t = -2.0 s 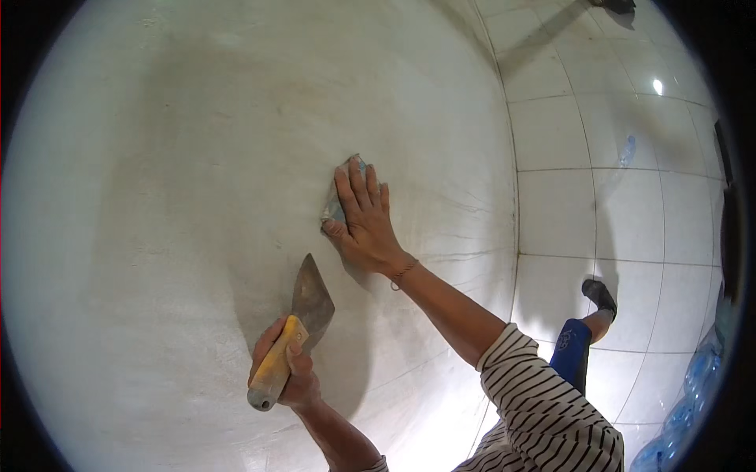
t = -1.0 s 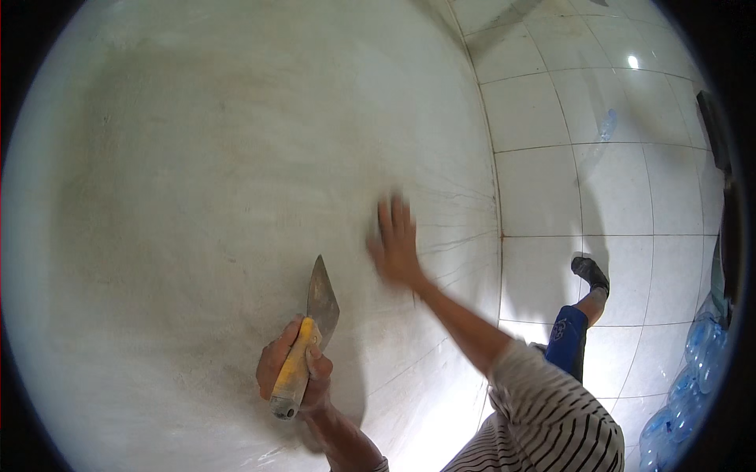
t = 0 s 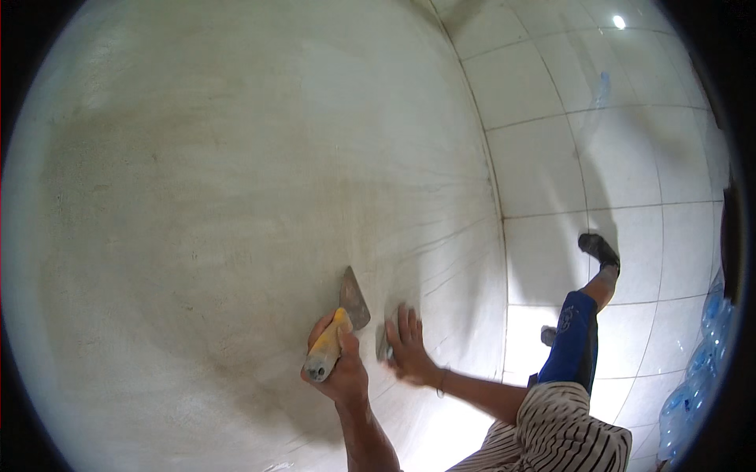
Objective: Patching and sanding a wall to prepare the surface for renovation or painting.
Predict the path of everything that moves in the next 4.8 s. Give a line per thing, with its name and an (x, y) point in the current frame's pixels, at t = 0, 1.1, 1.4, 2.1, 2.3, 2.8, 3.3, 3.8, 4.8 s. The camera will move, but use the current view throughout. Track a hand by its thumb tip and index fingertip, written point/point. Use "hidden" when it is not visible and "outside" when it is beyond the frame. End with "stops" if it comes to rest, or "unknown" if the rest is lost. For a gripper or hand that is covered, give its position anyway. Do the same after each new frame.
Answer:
putty knife with yellow handle: (341, 320) (325, 372) (316, 368) (346, 333) (392, 287) (433, 173) (555, 270) (679, 187) (550, 17)
worn grey-blue sandpaper piece: (390, 337) (373, 221) (375, 327) (436, 317) (466, 211) (422, 124) (562, 231) (611, 189) (671, 120)
left hand: (342, 326)/(330, 317) (316, 380)/(305, 372) (311, 373)/(303, 366) (348, 331)/(340, 325) (395, 277)/(376, 256) (452, 155)/(430, 149) (564, 257)/(560, 253) (692, 195)/(680, 189) (683, 124)/(667, 150)
right hand: (376, 356)/(386, 314) (351, 259)/(367, 214) (363, 345)/(371, 302) (444, 322)/(426, 310) (462, 215)/(450, 212) (407, 129)/(404, 138) (513, 211)/(487, 197) (698, 211)/(670, 208) (572, 18)/(569, 27)

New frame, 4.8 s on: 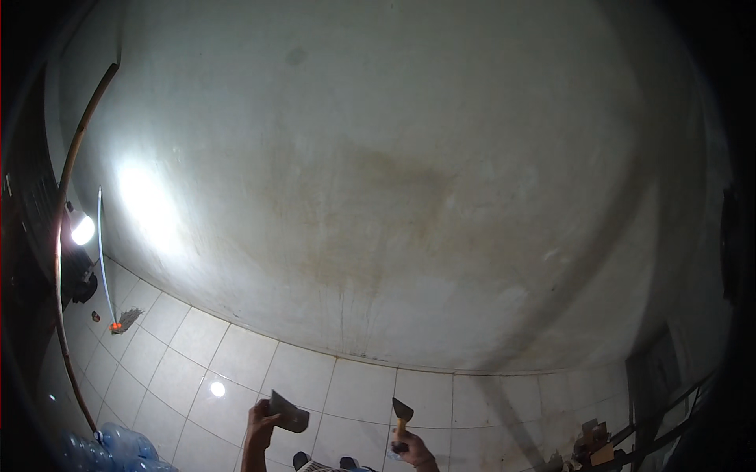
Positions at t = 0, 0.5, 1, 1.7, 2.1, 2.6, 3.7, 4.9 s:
putty knife with yellow handle: (402, 422) (397, 419) (414, 406) (410, 408) (406, 394) (405, 387) (408, 342) (372, 302)
worn grey-blue sandpaper piece: (288, 413) (301, 416) (311, 413) (307, 415) (306, 406) (314, 412) (302, 331) (265, 255)
left hand: (283, 417)/(277, 401) (302, 413)/(304, 408) (307, 414)/(311, 401) (305, 409)/(312, 415) (305, 402)/(311, 402) (303, 403)/(316, 409) (295, 324)/(304, 318) (266, 250)/(266, 249)
right hand: (396, 437)/(393, 433) (394, 437)/(394, 434) (407, 421)/(410, 419) (403, 424)/(406, 421) (404, 415)/(402, 407) (401, 406)/(398, 401) (398, 378)/(403, 347) (366, 322)/(371, 309)

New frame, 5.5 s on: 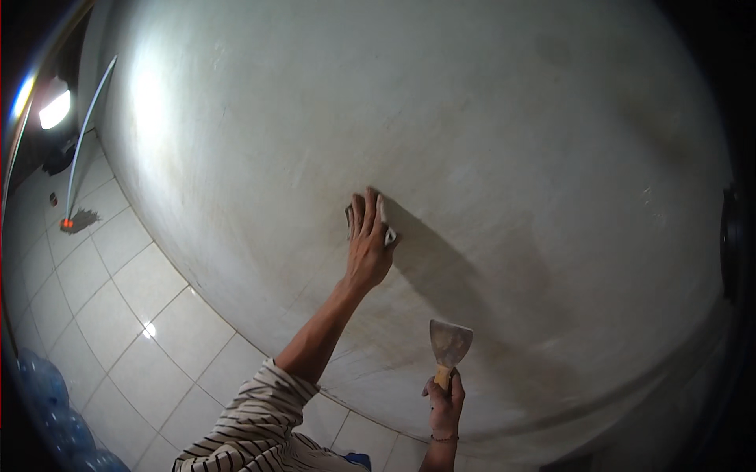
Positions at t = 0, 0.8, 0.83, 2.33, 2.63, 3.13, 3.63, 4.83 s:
putty knife with yellow handle: (446, 360) (479, 369) (481, 371) (464, 391) (482, 383) (469, 376) (488, 378) (479, 370)
worn grey-blue sandpaper piece: (370, 223) (445, 230) (439, 251) (446, 236) (453, 253) (487, 206) (493, 220) (505, 223)
left hand: (396, 231)/(378, 194) (478, 250)/(460, 197) (473, 285)/(460, 234) (475, 245)/(458, 204) (473, 267)/(474, 230) (511, 225)/(515, 181) (508, 231)/(516, 194) (518, 265)/(536, 217)
right hand: (433, 381)/(439, 367) (467, 386)/(464, 373) (469, 386)/(469, 373) (454, 396)/(471, 372) (487, 387)/(490, 362) (461, 383)/(484, 360) (480, 383)/(498, 363) (474, 376)/(488, 356)

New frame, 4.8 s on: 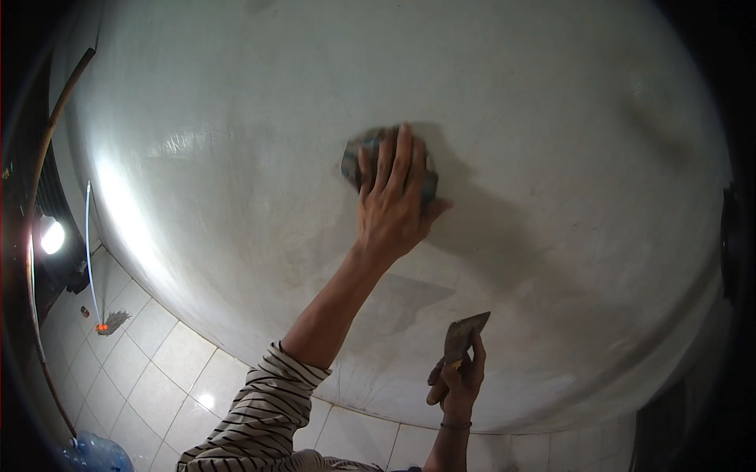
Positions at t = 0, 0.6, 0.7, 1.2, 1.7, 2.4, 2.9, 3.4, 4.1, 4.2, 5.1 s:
putty knife with yellow handle: (456, 353) (474, 343) (476, 338) (463, 282) (460, 291) (456, 287) (462, 291) (462, 294) (463, 294) (459, 296) (462, 300)
worn grey-blue sandpaper piece: (387, 169) (406, 234) (412, 197) (312, 186) (318, 210) hidden hidden hidden (318, 206) (318, 203) hidden
left hand: (444, 208)/(416, 141) (452, 265)/(436, 214) (465, 236)/(447, 177) (363, 224)/(339, 167) (366, 246)/(337, 190) unknown
right hand: (445, 363)/(470, 332) (466, 353)/(491, 321) (463, 349)/(484, 320) (444, 297)/(466, 263) (442, 302)/(467, 272) (436, 296)/(466, 265) (439, 306)/(468, 276) (442, 309)/(468, 282) stops

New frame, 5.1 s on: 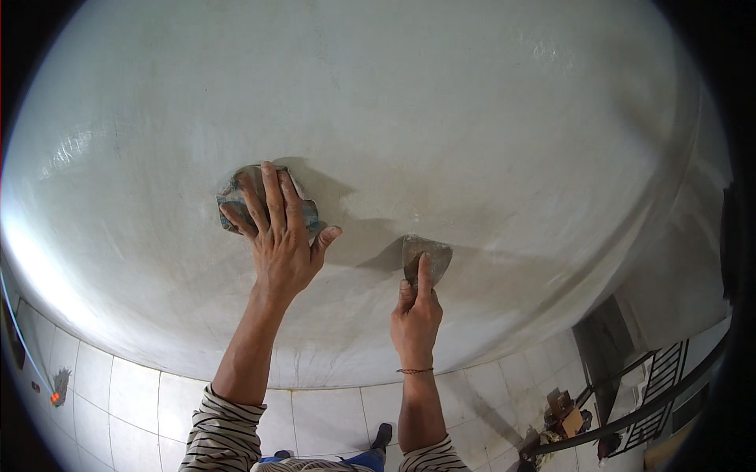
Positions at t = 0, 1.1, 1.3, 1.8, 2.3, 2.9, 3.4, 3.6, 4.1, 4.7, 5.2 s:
putty knife with yellow handle: (424, 269) (428, 261) (432, 267) (428, 276) (431, 281) (423, 287) (411, 276) (416, 259) (456, 243) (482, 244) (461, 277)
worn grey-blue sandpaper piece: hidden (264, 207) (267, 206) (274, 204) (269, 210) (264, 209) (281, 246) (280, 245) (293, 154) (373, 219) (350, 226)
right hand: (402, 283)/(426, 253) (409, 280)/(430, 249) (415, 285)/(433, 254) (410, 290)/(431, 261) (413, 293)/(431, 262) (407, 303)/(424, 275) (395, 278)/(415, 251) (393, 273)/(421, 243) (435, 262)/(457, 229) (469, 262)/(482, 230) (447, 296)/(460, 267)

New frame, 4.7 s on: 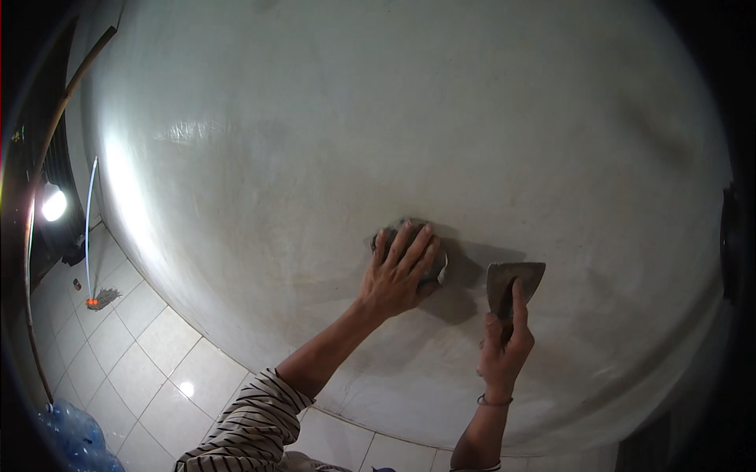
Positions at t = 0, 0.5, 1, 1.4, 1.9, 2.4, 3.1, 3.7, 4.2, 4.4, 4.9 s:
putty knife with yellow handle: (509, 300) (480, 331) (451, 311) (438, 302) (442, 312) (454, 309) (432, 332) (392, 296) (356, 241) (359, 246) (361, 236)
worn grey-blue sandpaper piece: (409, 251) (380, 248) (362, 233) (358, 226) (369, 205) (371, 229) (370, 230) (248, 115) (258, 125) (275, 157) (292, 195)
left hand: (436, 280)/(433, 235) (419, 265)/(402, 219) (399, 259)/(378, 213) (396, 250)/(372, 203) (410, 226)/(386, 175) (415, 234)/(384, 183) (401, 251)/(398, 229) (306, 120)/(255, 90) (312, 142)/(270, 101) (320, 180)/(290, 136) (331, 226)/(303, 183)
right hand: (488, 315)/(514, 285) (455, 345)/(483, 321) (431, 325)/(458, 301) (416, 317)/(443, 292) (419, 322)/(450, 295) (427, 324)/(459, 296) (413, 340)/(443, 314) (372, 314)/(400, 279) (335, 260)/(367, 225) (337, 262)/(374, 225) (339, 256)/(369, 220)

